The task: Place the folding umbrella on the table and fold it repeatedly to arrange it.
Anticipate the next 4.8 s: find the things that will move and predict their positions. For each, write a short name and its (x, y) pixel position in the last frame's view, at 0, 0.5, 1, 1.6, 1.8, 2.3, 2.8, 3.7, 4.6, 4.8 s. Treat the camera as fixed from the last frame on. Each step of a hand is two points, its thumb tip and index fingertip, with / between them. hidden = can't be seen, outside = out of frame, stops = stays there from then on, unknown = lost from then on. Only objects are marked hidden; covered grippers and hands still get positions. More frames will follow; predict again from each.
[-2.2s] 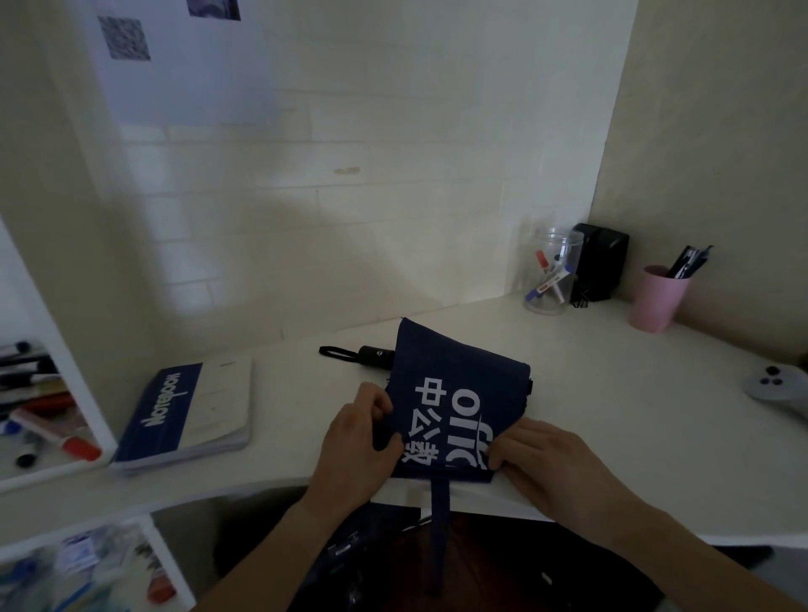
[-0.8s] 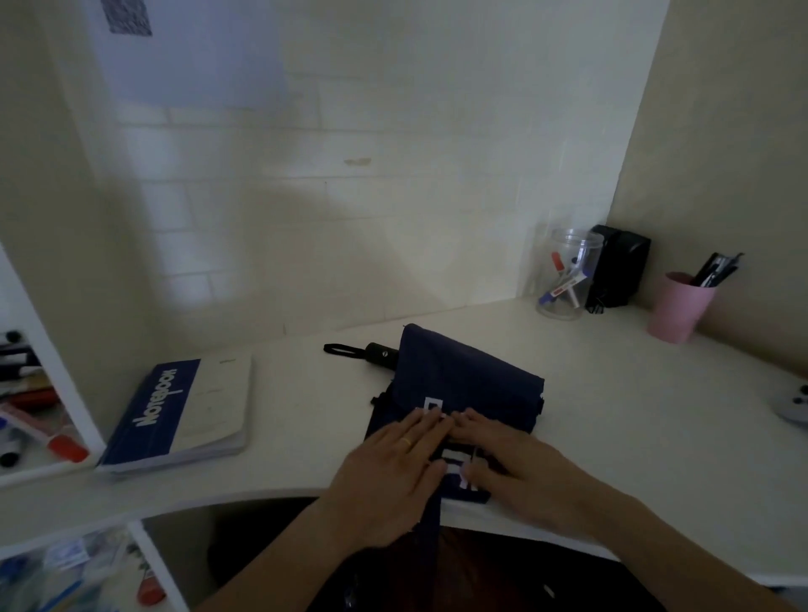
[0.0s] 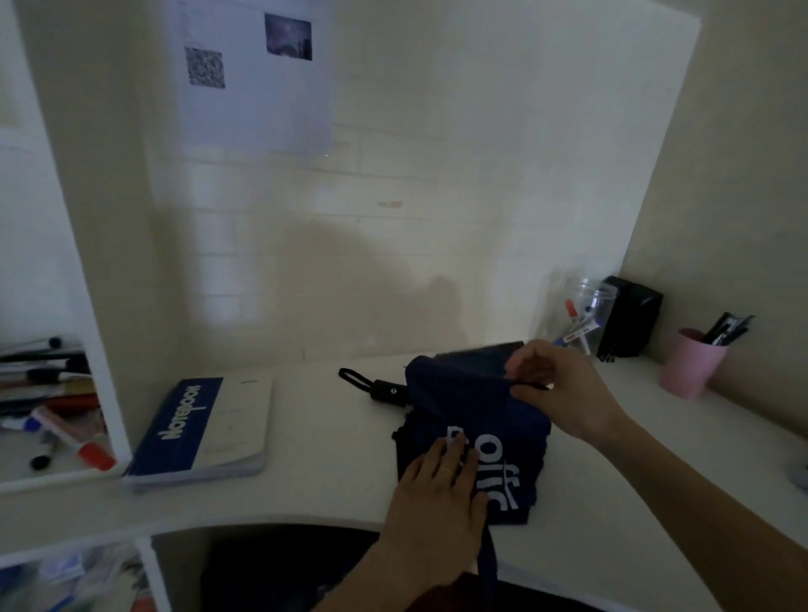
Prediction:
left hand: (481, 499)/(468, 477) (478, 513)/(485, 479) (500, 514)/(524, 477) (508, 525)/(531, 492) (511, 528)/(532, 494) (472, 477)/(474, 477) (454, 406)/(405, 360) (416, 388)/(415, 396) (426, 411)/(437, 414) (417, 428)/(438, 414)
right hand: (516, 396)/(512, 376) (519, 392)/(530, 370) (510, 401)/(535, 376) (503, 373)/(511, 355) (508, 395)/(548, 352) (519, 451)/(562, 409) (503, 475)/(536, 438) (528, 420)/(531, 424) (554, 390)/(539, 409) (554, 378)/(538, 403)

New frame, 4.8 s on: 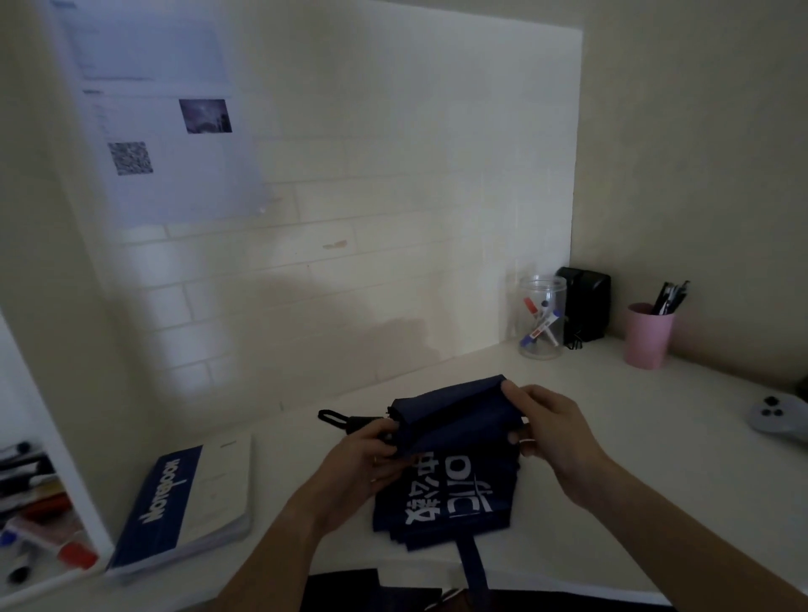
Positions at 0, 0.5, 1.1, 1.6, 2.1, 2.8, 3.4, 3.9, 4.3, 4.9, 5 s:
navy folding umbrella: (449, 448) (449, 456) (448, 458) (445, 457) (444, 459) (444, 463) stops
left hand: (393, 456)/(411, 437) (391, 418)/(399, 455) (400, 442)/(394, 487) (407, 471)/(374, 496) (374, 504)/(400, 461) (404, 519)/(401, 464) (416, 504)/(434, 469) (435, 502)/(434, 481) (444, 530)/(451, 474) (433, 517)/(449, 477) (431, 514)/(447, 476)
right hand: (506, 382)/(498, 408) (489, 461)/(497, 457) (496, 453)/(488, 466) (487, 452)/(480, 467) (483, 475)/(503, 510) (486, 476)/(497, 465) (446, 547)/(434, 484) (472, 550)/(452, 495) (480, 530)/(467, 465) (466, 456)/(463, 437) (463, 393)/(463, 382)

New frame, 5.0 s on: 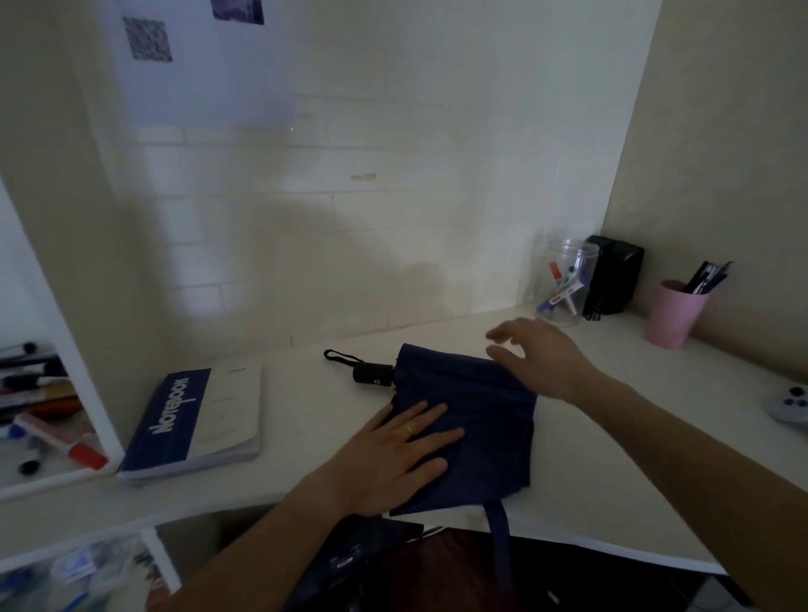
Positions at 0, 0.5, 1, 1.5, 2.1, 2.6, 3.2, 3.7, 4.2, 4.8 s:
navy folding umbrella: (461, 416) (459, 405) (460, 400) (458, 422) (461, 410) (462, 408) (461, 411) stops
left hand: (443, 458)/(460, 424) (443, 457)/(462, 426) (443, 457)/(462, 425) (401, 397)/(404, 418) (426, 401)/(424, 399) (410, 370)/(403, 401) (409, 392)/(396, 416) (409, 399)/(389, 425) (411, 431)/(399, 417) (414, 446)/(448, 423)
right hand: (488, 345)/(488, 335) (481, 316)/(492, 308) (503, 351)/(489, 298) (496, 481)/(483, 482) (522, 439)/(512, 428) (491, 415)/(534, 413) (502, 452)/(516, 436) (493, 469)/(480, 420) (502, 482)/(481, 477) (483, 471)/(471, 418)

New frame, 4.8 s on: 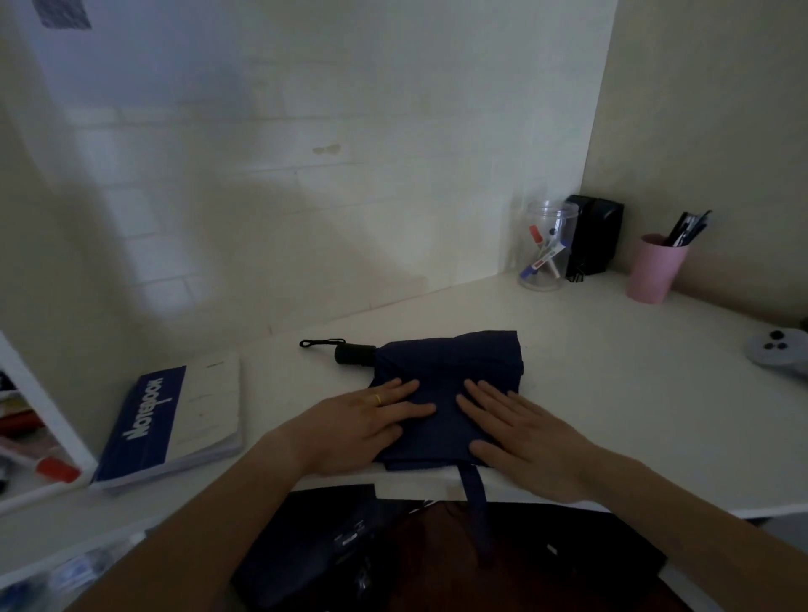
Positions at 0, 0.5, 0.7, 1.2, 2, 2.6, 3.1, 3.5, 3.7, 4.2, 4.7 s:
navy folding umbrella: (446, 391) (447, 390) (449, 388) (449, 387) (452, 388) (454, 393) (457, 395) (452, 396) (453, 393) (452, 403) (453, 407)
left hand: (402, 426)/(435, 400) (417, 427)/(416, 396) (417, 428)/(431, 401) (418, 425)/(432, 401) (421, 428)/(421, 410) (417, 359)/(408, 371) (405, 354)/(411, 366) (395, 368)/(408, 375) (390, 369)/(410, 367) (414, 385)/(422, 395) (414, 410)/(401, 451)
right hand: (472, 445)/(457, 393) (471, 365)/(463, 352) (466, 333)/(485, 339) (482, 344)/(479, 299) (487, 377)/(487, 362) (501, 386)/(505, 401) (498, 348)/(500, 367) (500, 328)/(502, 347) (508, 330)/(510, 335) (518, 434)/(517, 423) (531, 454)/(536, 456)

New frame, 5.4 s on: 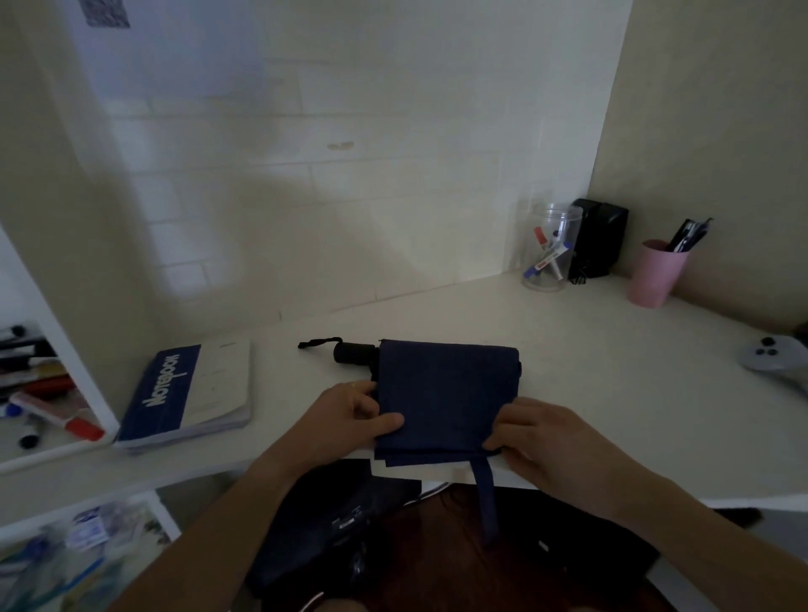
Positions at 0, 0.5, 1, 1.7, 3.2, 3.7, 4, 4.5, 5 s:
left hand: (401, 420)/(362, 444) (391, 437)/(370, 437) (419, 439)/(426, 391) (414, 442)/(424, 394) (422, 436)/(444, 399) (425, 427)/(445, 396) (429, 425)/(424, 413) (428, 392)/(428, 365) (443, 396)/(442, 364)
right hand: (503, 457)/(488, 457) (457, 431)/(441, 387) (467, 441)/(455, 390) (470, 347)/(468, 344) (457, 355)/(463, 366) (464, 375)/(461, 356) (469, 381)/(469, 372) (467, 385)/(464, 373) (476, 398)/(467, 369)

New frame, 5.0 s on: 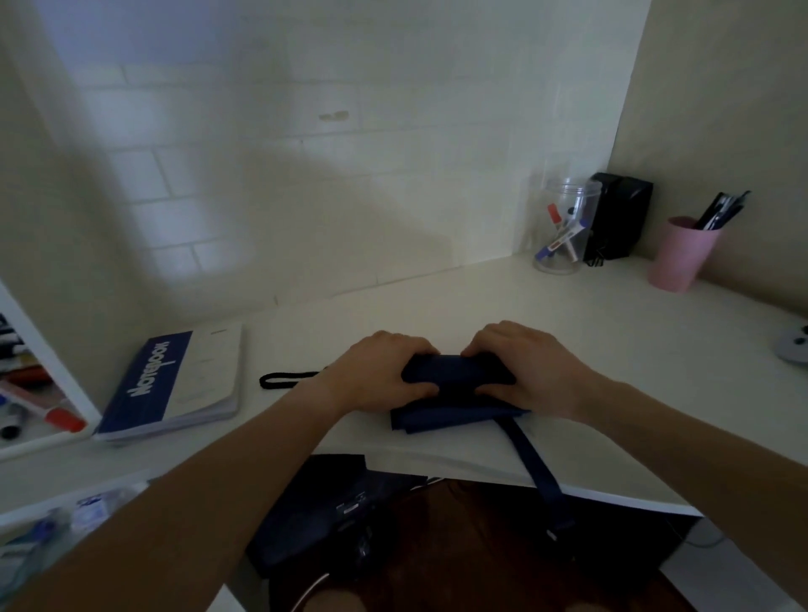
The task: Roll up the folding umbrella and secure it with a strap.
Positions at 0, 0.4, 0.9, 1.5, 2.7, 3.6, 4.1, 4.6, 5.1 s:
navy folding umbrella: (451, 385) (450, 388) (459, 393) (489, 419) (489, 419) (489, 427) (521, 337) (472, 256) (463, 285)
left hand: (441, 388)/(441, 353) (449, 399)/(443, 362) (455, 403)/(452, 369) (485, 438)/(477, 398) (492, 426)/(486, 380) (495, 449)/(502, 406) (549, 374)/(511, 314) (499, 205)/(494, 212) (452, 113)/(421, 170)
right hand: (477, 390)/(468, 359) (491, 391)/(480, 371) (528, 500)/(545, 444) (523, 460)/(496, 450) (560, 432)/(556, 417) (543, 423)/(529, 372) (529, 345)/(512, 317) (474, 327)/(499, 241) (509, 388)/(510, 296)

